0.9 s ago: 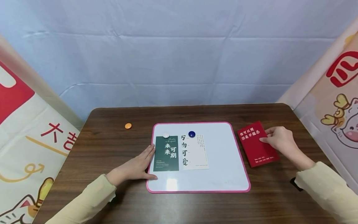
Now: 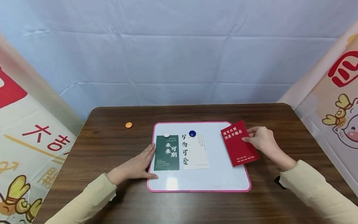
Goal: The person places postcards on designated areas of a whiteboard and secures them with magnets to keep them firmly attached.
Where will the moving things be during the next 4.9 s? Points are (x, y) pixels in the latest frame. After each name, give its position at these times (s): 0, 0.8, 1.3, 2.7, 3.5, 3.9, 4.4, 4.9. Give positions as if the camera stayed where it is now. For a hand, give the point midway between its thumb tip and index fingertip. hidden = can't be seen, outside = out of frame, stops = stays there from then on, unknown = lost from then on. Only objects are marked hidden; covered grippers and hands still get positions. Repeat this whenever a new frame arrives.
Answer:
red postcard: (240, 144) (229, 146) (225, 148) (224, 150) stops
right hand: (250, 136) (239, 139) (236, 140) (236, 148) (236, 147) (236, 154) (236, 160) (236, 160)

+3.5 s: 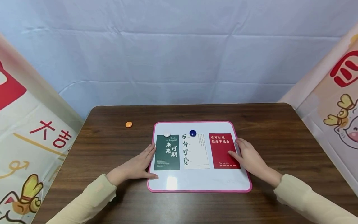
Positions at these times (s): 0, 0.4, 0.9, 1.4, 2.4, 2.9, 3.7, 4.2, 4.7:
orange round magnet: (129, 124) (129, 124) (129, 124) (129, 124) (130, 124) (130, 124) (132, 125) (138, 125) (145, 124)
right hand: (237, 147) (237, 154) (237, 160) stops

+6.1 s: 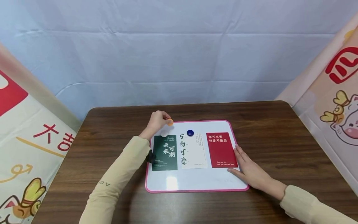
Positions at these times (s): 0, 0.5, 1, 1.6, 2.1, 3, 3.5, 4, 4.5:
orange round magnet: (170, 122) (179, 123) (190, 123) (202, 123) (211, 124) (218, 129) stops
left hand: (176, 120) (185, 121) (196, 122) (208, 122) (216, 122) (223, 127) (223, 128) (222, 127) (214, 123)

